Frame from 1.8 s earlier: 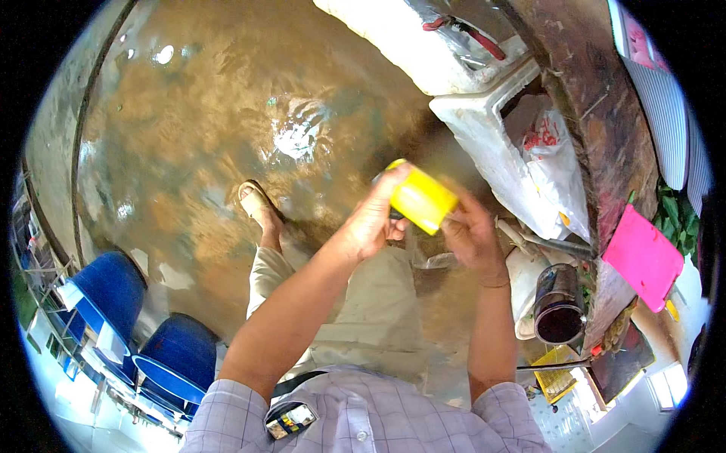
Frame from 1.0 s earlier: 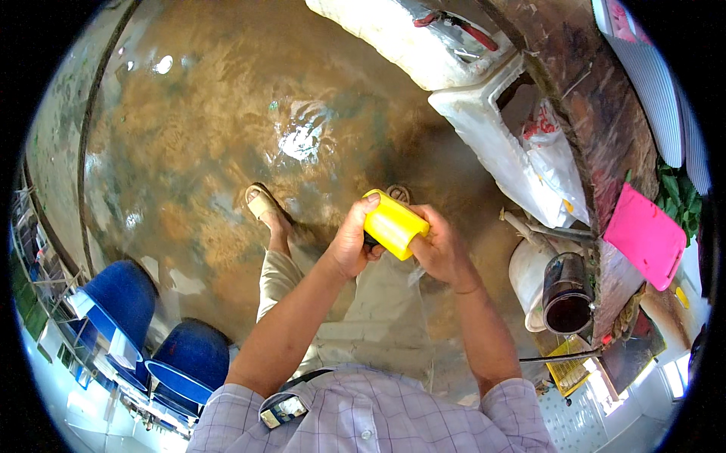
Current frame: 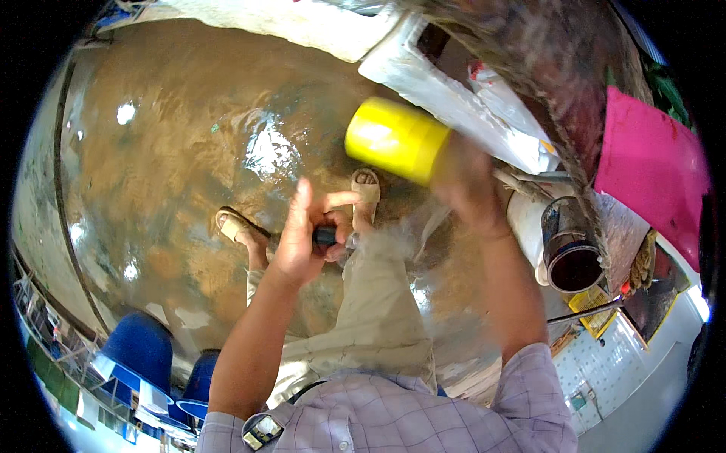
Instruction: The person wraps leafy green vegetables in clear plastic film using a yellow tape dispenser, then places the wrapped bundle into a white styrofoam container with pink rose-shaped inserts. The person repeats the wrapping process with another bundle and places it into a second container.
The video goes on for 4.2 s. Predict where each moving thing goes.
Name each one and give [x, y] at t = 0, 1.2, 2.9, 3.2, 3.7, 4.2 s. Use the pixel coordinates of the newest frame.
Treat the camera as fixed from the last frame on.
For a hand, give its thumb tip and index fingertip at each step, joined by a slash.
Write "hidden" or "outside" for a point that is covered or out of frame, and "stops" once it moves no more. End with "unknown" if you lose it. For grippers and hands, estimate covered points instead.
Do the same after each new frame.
stack of yellow tape rolls: [397, 140] hidden [451, 60] stops
white plastic bag with red print: [505, 102] [505, 102] [561, 112] [555, 107] [511, 135] [541, 94]
left hand: [306, 182]/[354, 203] [284, 298]/[285, 301] [263, 305]/[268, 308] [262, 308]/[267, 313] [257, 306]/[261, 310] [258, 305]/[264, 307]
right hand: [438, 149]/[426, 137] [513, 60]/[528, 55] [547, 109]/[547, 95] [553, 115]/[553, 98] [542, 108]/[545, 97] [478, 128]/[475, 116]

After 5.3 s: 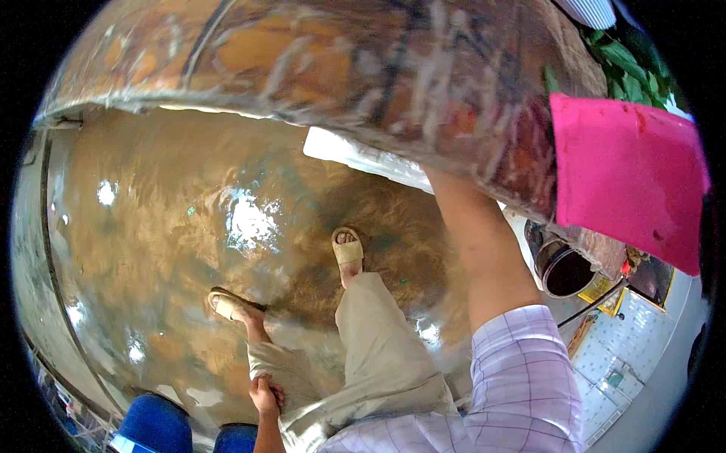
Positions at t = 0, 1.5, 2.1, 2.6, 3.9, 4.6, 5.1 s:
stack of yellow tape rolls: hidden hidden hidden [334, 303] [76, 376] [190, 449] [196, 449]
left hand: [264, 375]/[270, 376] [266, 370]/[271, 371] [278, 368]/[281, 365] outside/[261, 381] unknown
right hand: [407, 113]/[416, 98] [400, 72]/[410, 68] [484, 123]/[465, 108] [404, 389]/[339, 381] unknown

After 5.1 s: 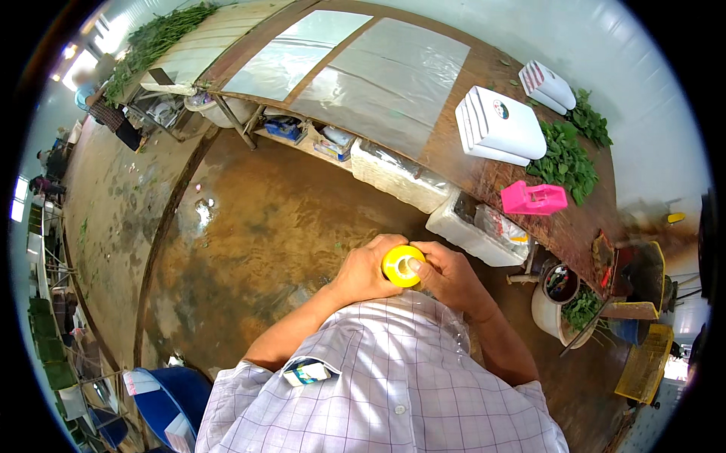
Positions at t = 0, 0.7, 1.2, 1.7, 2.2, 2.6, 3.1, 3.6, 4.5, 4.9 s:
stack of yellow tape rolls: [403, 265] [393, 265] [393, 253] [417, 257] [414, 231] [401, 223] [403, 233] [406, 241] [398, 238] [393, 234]
clear plastic wrapper: [445, 319] [443, 312] [446, 311] [466, 302] [458, 284] [443, 282] [438, 286] [441, 295] [471, 316] [454, 304]
left hand: [405, 281]/[404, 243] [403, 293]/[404, 259] [404, 263]/[402, 256] [426, 259]/[424, 255] [402, 204]/[422, 233] [399, 206]/[409, 228] [395, 215]/[410, 237] [402, 220]/[414, 245] [412, 230]/[406, 247] [409, 236]/[386, 229]
right hand: [416, 265]/[414, 251] [421, 263]/[402, 254] [418, 251]/[411, 229] [429, 242]/[425, 229] [439, 226]/[435, 219] [423, 244]/[425, 221] [423, 253]/[424, 232] [424, 253]/[422, 244] [432, 274]/[433, 269] [423, 264]/[428, 259]

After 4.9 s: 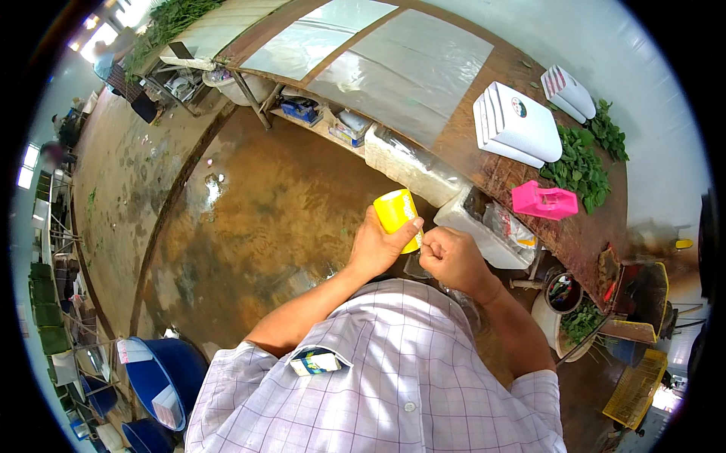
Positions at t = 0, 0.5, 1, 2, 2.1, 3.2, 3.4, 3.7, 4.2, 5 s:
single yellow tape roll: hidden hidden hidden [462, 254] [461, 256] [484, 290] [458, 260] [408, 262] [455, 219] [472, 191]
small black tape spool hub: hidden hidden [405, 249] hidden hidden hidden hidden [404, 278] [451, 241] [444, 181]
clear plastic wrapper: [454, 297] [438, 286] [421, 274] [446, 290] [447, 295] [488, 327] [486, 309] hidden hidden hidden
left hand: [415, 222]/[392, 214] [396, 200]/[403, 211] [406, 212]/[421, 218] [374, 205]/[405, 225] [381, 207]/[410, 228] [482, 283]/[477, 291] [457, 256]/[455, 263] [404, 259]/[406, 266] [452, 219]/[453, 224] [443, 182]/[452, 168]
right hand: [426, 252]/[432, 248] [407, 267]/[406, 259] [424, 242]/[418, 234] [468, 257]/[457, 264] [469, 259]/[457, 265] [494, 292]/[488, 297] [477, 263]/[471, 271] [489, 215]/[485, 213] [477, 248]/[475, 240] [465, 206]/[474, 176]

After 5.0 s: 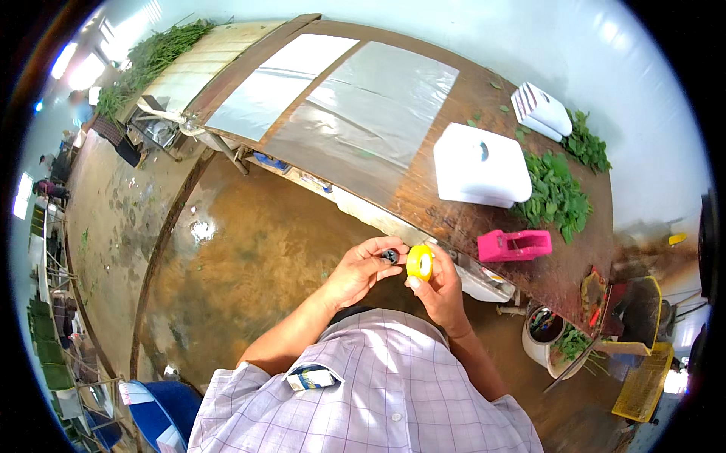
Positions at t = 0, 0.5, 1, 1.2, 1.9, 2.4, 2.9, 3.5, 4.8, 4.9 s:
single yellow tape roll: [421, 263] [342, 234] [347, 204] [365, 183] [405, 148] [390, 121] [388, 124] [398, 143] [515, 216] [535, 229]
small black tape spool hub: [390, 256] [352, 238] [351, 210] [366, 192] [400, 160] hidden hidden hidden hidden hidden
left hand: [389, 259]/[399, 240] [334, 235]/[346, 226] [334, 201]/[351, 199] [356, 191]/[367, 182] [391, 155]/[402, 152] [385, 135]/[397, 129] [385, 140]/[395, 131] [395, 157]/[402, 145] [519, 224]/[518, 212] [536, 238]/[534, 224]
right hand: [412, 281]/[425, 245] [340, 253]/[358, 218] [345, 225]/[357, 187] [363, 207]/[377, 168] [413, 167]/[416, 152] [396, 143]/[406, 130] [394, 143]/[405, 134] [415, 166]/[415, 155] [498, 240]/[499, 240] [510, 244]/[509, 245]

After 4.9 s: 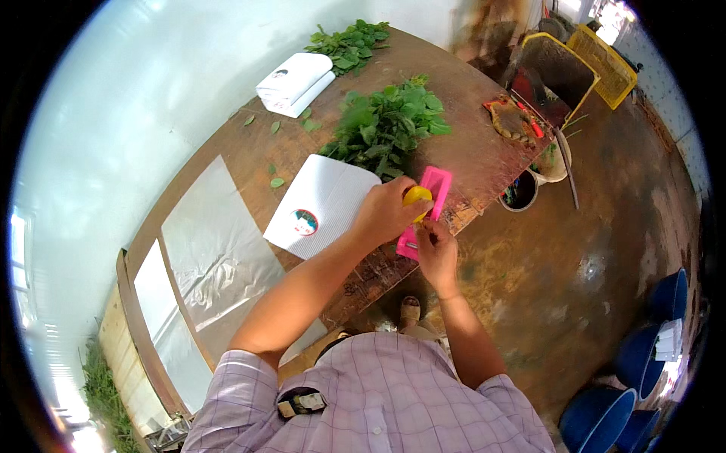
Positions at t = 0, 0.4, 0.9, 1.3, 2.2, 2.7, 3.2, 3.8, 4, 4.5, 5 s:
single yellow tape roll: [417, 200] [434, 189] [433, 198] [432, 205] [432, 205] [432, 205] [432, 205] [432, 205] [432, 205] [432, 205] hidden
rose bouquet in white corrugated sleeve: [323, 204] [323, 204] [323, 204] [323, 204] [328, 212] [251, 249] [258, 331] [198, 286] [208, 284] [219, 283] [206, 291]
left hand: [428, 205]/[411, 191] [439, 193]/[423, 189] [428, 196]/[415, 180] [410, 266]/[408, 247] [322, 244]/[328, 244] [238, 279]/[234, 269] [222, 393]/[220, 391] [177, 318]/[171, 316] [188, 310]/[183, 309] [216, 333]/[208, 327] [226, 349]/[222, 346]
right hand: [419, 229]/[419, 228] [423, 219]/[422, 221] [423, 222]/[424, 224] [427, 244]/[423, 250] [408, 292]/[408, 300] [389, 245]/[383, 248] [352, 228]/[328, 233] [286, 224]/[276, 227] [290, 229]/[284, 231] [302, 225]/[301, 227] [387, 202]/[406, 186]

